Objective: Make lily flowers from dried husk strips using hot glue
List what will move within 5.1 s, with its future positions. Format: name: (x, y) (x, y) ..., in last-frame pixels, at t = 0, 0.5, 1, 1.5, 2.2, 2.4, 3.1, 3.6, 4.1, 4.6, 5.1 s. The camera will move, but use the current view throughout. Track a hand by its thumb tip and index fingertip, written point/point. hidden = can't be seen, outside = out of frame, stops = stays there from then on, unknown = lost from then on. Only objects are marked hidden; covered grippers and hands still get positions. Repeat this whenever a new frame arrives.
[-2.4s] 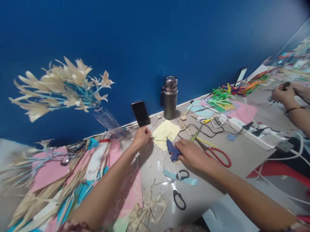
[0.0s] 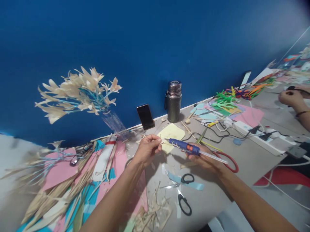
blue hot glue gun: (185, 146) (178, 152) (167, 167) stops
small husk flower bud on a thin stem: (161, 142) (160, 144) (165, 152) (162, 161) (164, 162) (164, 164) (160, 170) (161, 171) (161, 170) (159, 169) (158, 169)
left hand: (165, 139)/(159, 141) (163, 140)/(157, 141) (166, 149)/(160, 150) (165, 162)/(161, 160) (166, 166)/(162, 164) (166, 167)/(162, 166) (159, 171)/(158, 177) (161, 173)/(162, 177) (157, 172)/(161, 175) (159, 170)/(158, 167) (161, 172)/(157, 169)
right hand: (186, 157)/(186, 155) (184, 157)/(182, 155) (172, 153)/(167, 152) (173, 151)/(174, 152) (165, 157)/(167, 156) (164, 157)/(166, 157) (164, 172)/(163, 171) (162, 174)/(163, 174) (164, 169)/(165, 174) (162, 167)/(162, 172) (160, 170)/(161, 172)

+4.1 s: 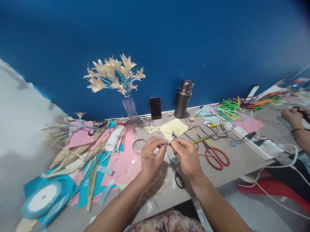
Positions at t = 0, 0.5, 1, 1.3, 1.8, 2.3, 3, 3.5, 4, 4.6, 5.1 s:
small husk flower bud on a thin stem: (169, 142) (167, 142) (167, 142) (167, 142) (167, 143) (166, 142) (167, 146) (165, 141) (167, 146) (160, 138) (135, 140)
left hand: (166, 143)/(169, 145) (166, 143)/(166, 141) (168, 144)/(165, 142) (166, 144)/(166, 143) (168, 146)/(165, 146) (169, 146)/(164, 146) (168, 146)/(165, 147) (169, 146)/(164, 146) (168, 147)/(165, 148) (163, 144)/(159, 146) (138, 145)/(135, 147)
right hand: (172, 141)/(170, 147) (170, 140)/(168, 145) (169, 142)/(168, 145) (168, 142)/(167, 146) (170, 141)/(167, 140) (172, 140)/(171, 141) (171, 145)/(168, 146) (177, 143)/(175, 145) (173, 145)/(169, 146) (180, 145)/(178, 147) (173, 148)/(172, 152)

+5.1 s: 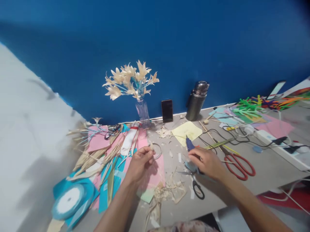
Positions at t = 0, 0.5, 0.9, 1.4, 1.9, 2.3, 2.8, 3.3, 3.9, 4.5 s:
small husk flower bud on a thin stem: (151, 146) (146, 148) (146, 149) (149, 148) (153, 161) (159, 165) (165, 165) (165, 163) (165, 164) (168, 165)
cream husk petal: hidden hidden (165, 131) (164, 138) (158, 156) (158, 160) (165, 160) (165, 159) (165, 159) (168, 160)
left hand: (155, 151)/(151, 153) (148, 150)/(145, 154) (148, 151)/(145, 154) (152, 151)/(149, 153) (156, 166)/(152, 167) (163, 171)/(160, 170) (168, 172)/(165, 170) (168, 168)/(164, 167) (168, 168)/(166, 169) (171, 169)/(166, 167)
right hand: (190, 154)/(189, 158) (169, 132)/(168, 132) (168, 132)/(167, 132) (167, 136)/(164, 137) (169, 152)/(165, 150) (165, 166)/(163, 168) (171, 164)/(168, 167) (171, 165)/(168, 168) (173, 167)/(169, 171) (175, 166)/(173, 170)

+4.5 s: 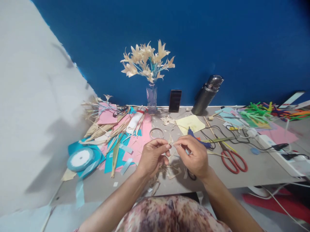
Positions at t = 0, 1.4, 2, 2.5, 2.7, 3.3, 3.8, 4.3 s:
small husk flower bud on a thin stem: (171, 142) (172, 144) (173, 145) (172, 142) (173, 143) (177, 133) (183, 130) (176, 122)
cream husk petal: (171, 139) (173, 141) (174, 141) (172, 141) (173, 141) (177, 131) (183, 128) (177, 120)
left hand: (173, 146)/(168, 145) (172, 150)/(168, 148) (174, 151)/(170, 149) (172, 151)/(168, 151) (174, 150)/(170, 151) (181, 138)/(176, 141) (187, 133)/(182, 134) (175, 123)/(172, 122)
right hand: (177, 145)/(175, 147) (177, 146)/(177, 149) (176, 148)/(177, 151) (177, 148)/(179, 150) (179, 145)/(181, 146) (186, 143)/(180, 139) (186, 140)/(183, 133) (199, 144)/(197, 139)

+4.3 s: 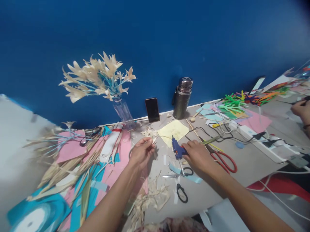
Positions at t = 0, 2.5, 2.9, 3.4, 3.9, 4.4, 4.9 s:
blue hot glue gun: (177, 148) hidden (183, 145) (184, 146) (182, 148) (176, 146) (174, 151)
small husk flower bud on a thin stem: (155, 138) (167, 136) (167, 137) (166, 137) (166, 135) (161, 131) (166, 140)
cream husk petal: (155, 135) hidden hidden hidden hidden (161, 128) (164, 134)
left hand: (154, 140)/(150, 140) (169, 134)/(165, 134) (168, 134)/(164, 134) (168, 134)/(164, 134) (168, 134)/(164, 134) (164, 133)/(159, 133) (169, 141)/(165, 140)

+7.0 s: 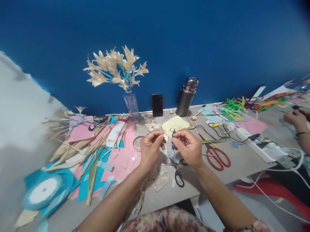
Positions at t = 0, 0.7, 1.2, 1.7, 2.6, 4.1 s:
cream husk petal: (166, 138) (167, 140) (170, 139) (177, 140) (168, 138) (171, 143)
left hand: (166, 135)/(165, 135) (167, 137)/(166, 138) (166, 138)/(163, 138) (166, 138)/(163, 139) (166, 139)/(165, 140) (167, 144)/(167, 143)
right hand: (173, 138)/(175, 138) (170, 140)/(171, 142) (174, 142)/(173, 144) (178, 142)/(182, 143) (172, 140)/(171, 143) (167, 142)/(168, 142)

